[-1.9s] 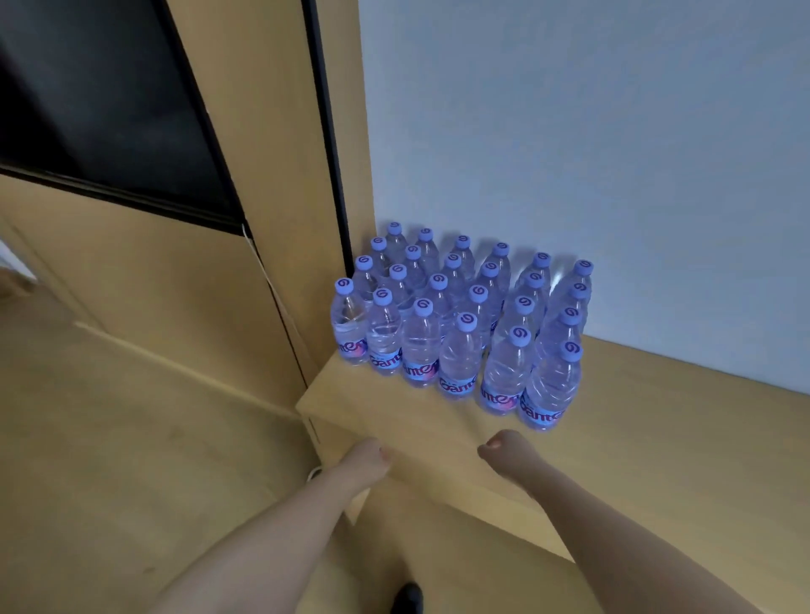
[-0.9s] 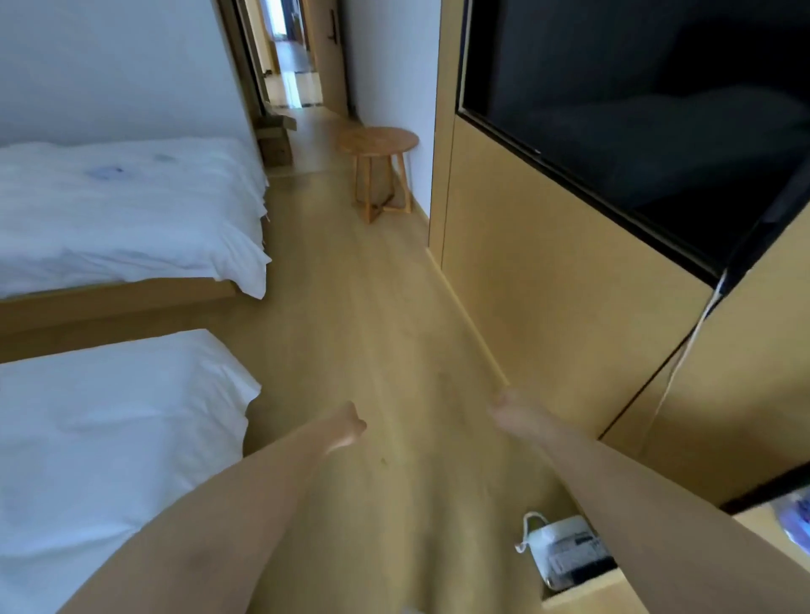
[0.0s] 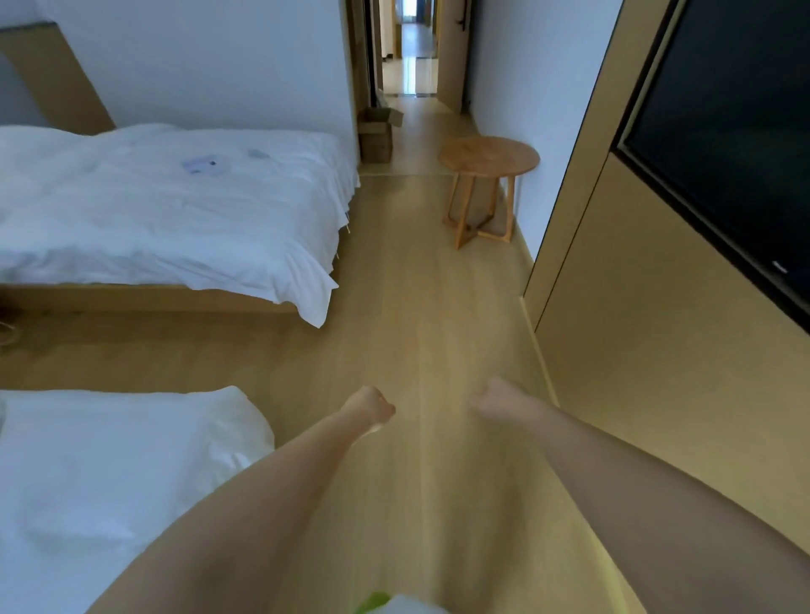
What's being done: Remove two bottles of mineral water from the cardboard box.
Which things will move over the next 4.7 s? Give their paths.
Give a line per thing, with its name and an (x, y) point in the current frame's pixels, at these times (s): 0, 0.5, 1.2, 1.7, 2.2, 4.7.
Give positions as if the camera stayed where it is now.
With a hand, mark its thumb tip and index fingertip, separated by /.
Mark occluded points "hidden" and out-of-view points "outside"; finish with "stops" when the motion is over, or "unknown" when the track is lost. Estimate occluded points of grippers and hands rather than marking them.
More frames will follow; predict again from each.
left hand: (386, 405)/(385, 411) (368, 267)/(366, 274) (389, 178)/(384, 184) (398, 149)/(394, 155) (401, 121)/(399, 125) (394, 64)/(392, 69)
right hand: (468, 394)/(485, 397) (432, 261)/(443, 267) (429, 177)/(438, 184) (430, 144)/(437, 150) (428, 117)/(433, 121) (412, 65)/(417, 62)

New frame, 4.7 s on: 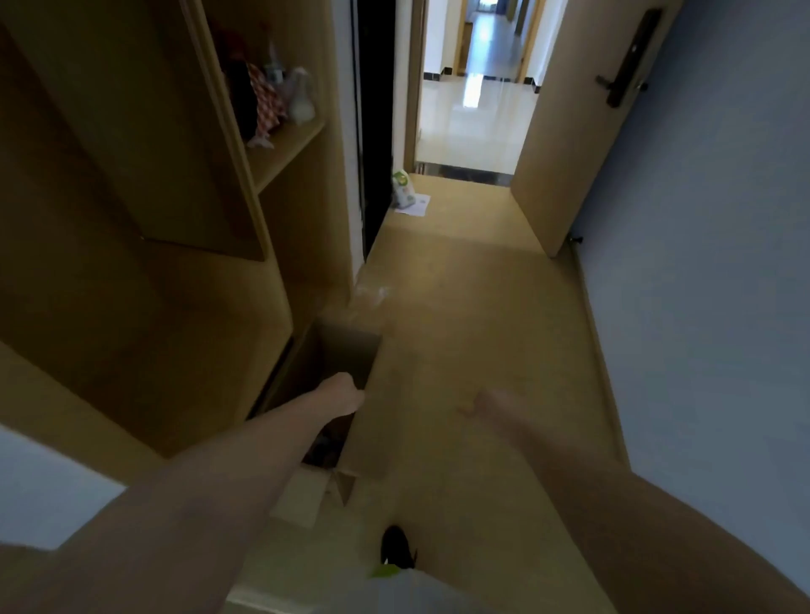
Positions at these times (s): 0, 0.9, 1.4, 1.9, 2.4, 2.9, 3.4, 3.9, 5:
clear water bottle with blue cap: hidden (307, 417) (307, 417) (307, 417) (307, 417) (305, 426) (315, 402) (323, 408) (324, 445)
clear water bottle with blue cap: hidden (308, 449) (308, 449) (308, 449) (308, 449) (308, 449) (308, 449) (308, 449) (318, 426)
left hand: (360, 392)/(350, 397) (298, 328)/(302, 327) (311, 376)/(316, 381) (324, 407)/(330, 413) (325, 431)/(327, 435) (325, 437)/(326, 442) (322, 424)/(327, 429) (303, 415)/(320, 408) (311, 436)/(311, 456)
right hand: (450, 407)/(476, 415) (336, 277)/(350, 273) (330, 320)/(330, 319) (327, 389)/(322, 386) (326, 413)/(311, 408) (322, 417)/(302, 414) (319, 399)/(322, 405) (327, 401)/(334, 416) (328, 432)/(317, 419)

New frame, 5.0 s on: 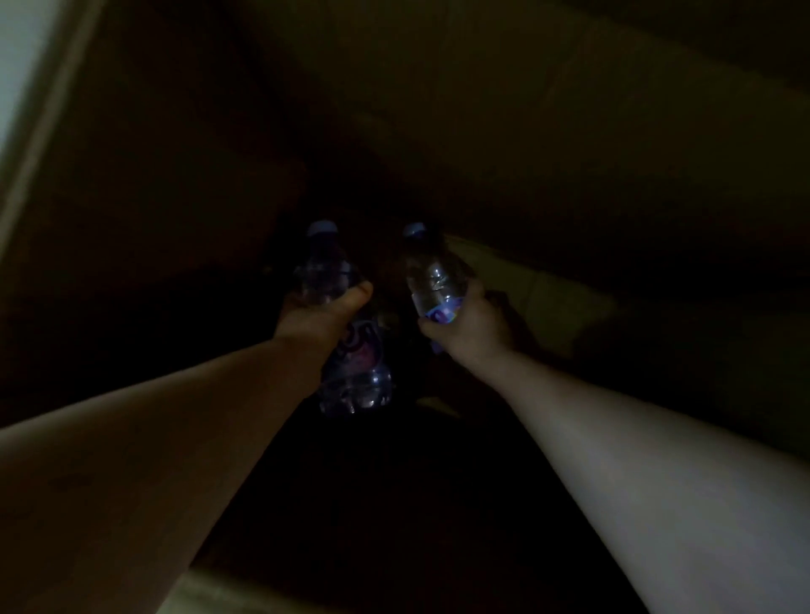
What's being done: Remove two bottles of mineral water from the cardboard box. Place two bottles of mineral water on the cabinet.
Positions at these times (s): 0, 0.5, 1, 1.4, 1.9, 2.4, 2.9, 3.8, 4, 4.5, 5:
clear water bottle with blue cap: (343, 327) (291, 407) hidden hidden hidden hidden hidden hidden hidden hidden hidden
clear water bottle with blue cap: (438, 294) (525, 386) hidden hidden hidden hidden hidden hidden hidden hidden hidden
left hand: (376, 282)/(340, 283) (394, 279)/(304, 299) unknown
right hand: (417, 325)/(463, 288) (442, 343)/(539, 341) unknown

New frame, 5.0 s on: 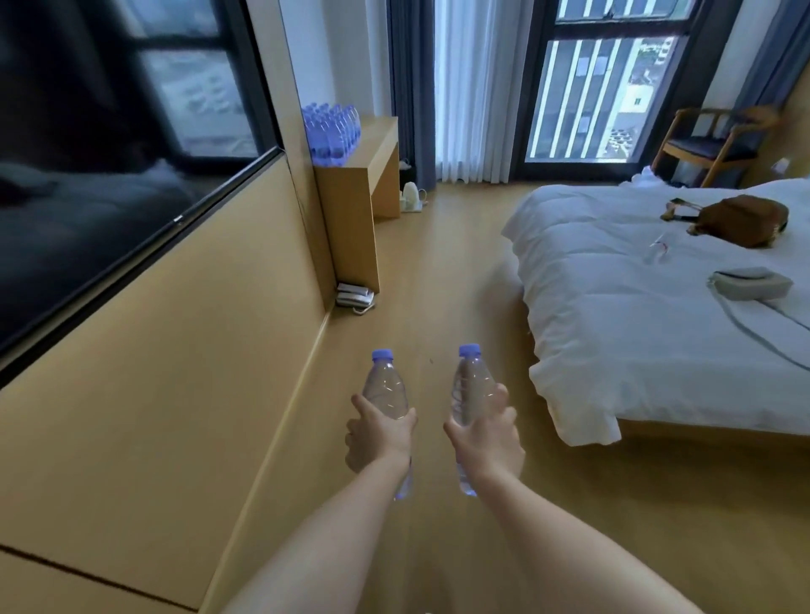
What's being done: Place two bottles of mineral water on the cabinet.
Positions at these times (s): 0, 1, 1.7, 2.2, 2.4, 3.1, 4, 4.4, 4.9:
clear water bottle with blue cap: (389, 422) (428, 215) (437, 162) (430, 138) (422, 137) (391, 115) (350, 115) (343, 114) (334, 112)
clear water bottle with blue cap: (472, 419) (468, 207) (466, 155) (451, 129) (442, 126) (405, 104) (359, 107) (349, 108) (338, 111)
left hand: (413, 407)/(365, 404) (439, 209)/(416, 207) (446, 157)/(428, 158) (437, 132)/(422, 133) (429, 129)/(417, 136) (392, 104)/(386, 115) (353, 112)/(345, 116) (346, 111)/(343, 115) (337, 114)/(334, 110)
right hand: (449, 412)/(494, 386) (457, 207)/(481, 201) (458, 157)/(473, 152) (444, 131)/(456, 126) (436, 128)/(444, 126) (398, 104)/(400, 110) (362, 112)/(352, 111) (352, 112)/(342, 111) (342, 118)/(335, 115)

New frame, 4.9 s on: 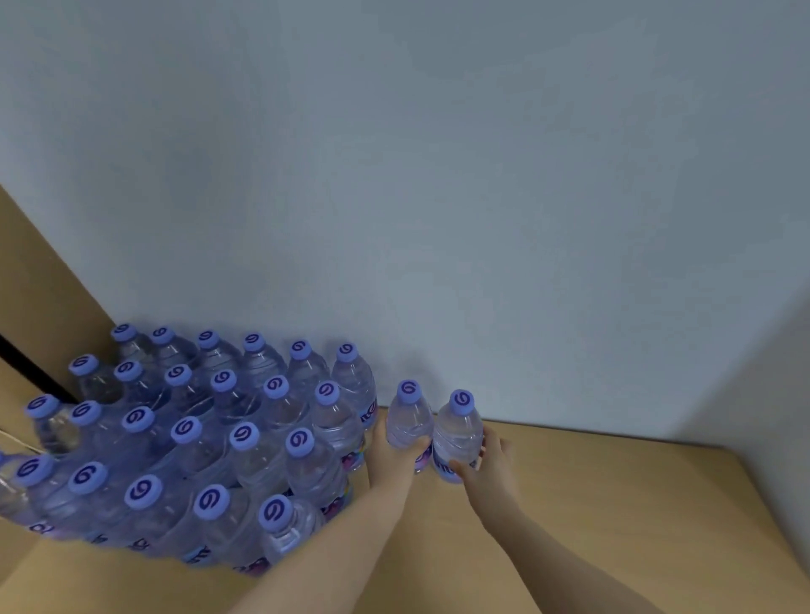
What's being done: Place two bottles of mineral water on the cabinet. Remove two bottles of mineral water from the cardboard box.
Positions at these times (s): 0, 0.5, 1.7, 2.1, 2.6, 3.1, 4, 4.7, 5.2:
clear water bottle with blue cap: (409, 425) (406, 395) (405, 397) (405, 397) hidden hidden hidden hidden hidden
clear water bottle with blue cap: (457, 437) (451, 404) (449, 405) (449, 405) hidden hidden hidden hidden hidden
left hand: (427, 439)/(413, 421) (420, 407)/(405, 400) (370, 569)/(376, 570) outside outside outside outside outside outside
right hand: (451, 462)/(466, 427) (456, 433)/(461, 405) (412, 561)/(415, 566) outside outside outside outside outside outside

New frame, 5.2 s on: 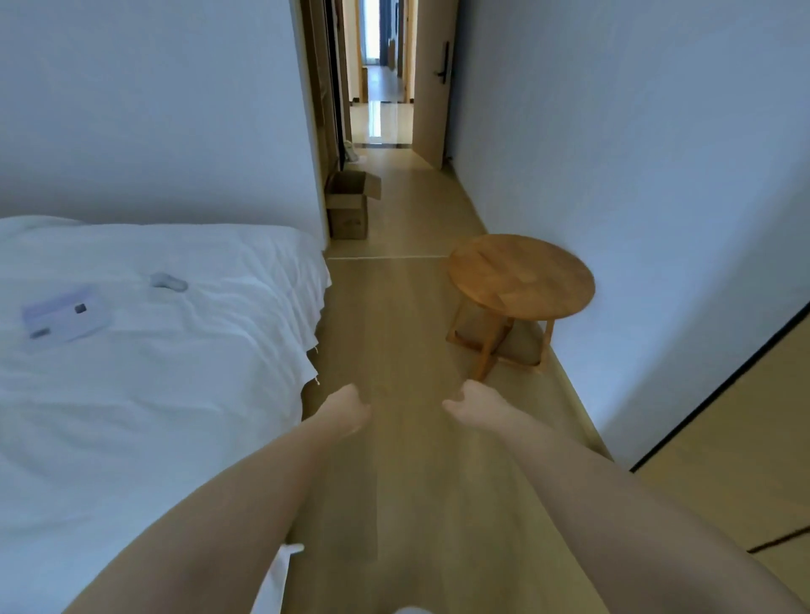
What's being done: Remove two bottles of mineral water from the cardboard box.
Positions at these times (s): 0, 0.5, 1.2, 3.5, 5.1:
left hand: (368, 401)/(362, 401) (374, 300)/(369, 303) (386, 205)/(383, 209) (348, 141)/(350, 137) (355, 188)/(357, 190)
right hand: (441, 400)/(461, 397) (429, 282)/(442, 287) (420, 197)/(428, 205) (367, 132)/(369, 135) (357, 194)/(357, 197)

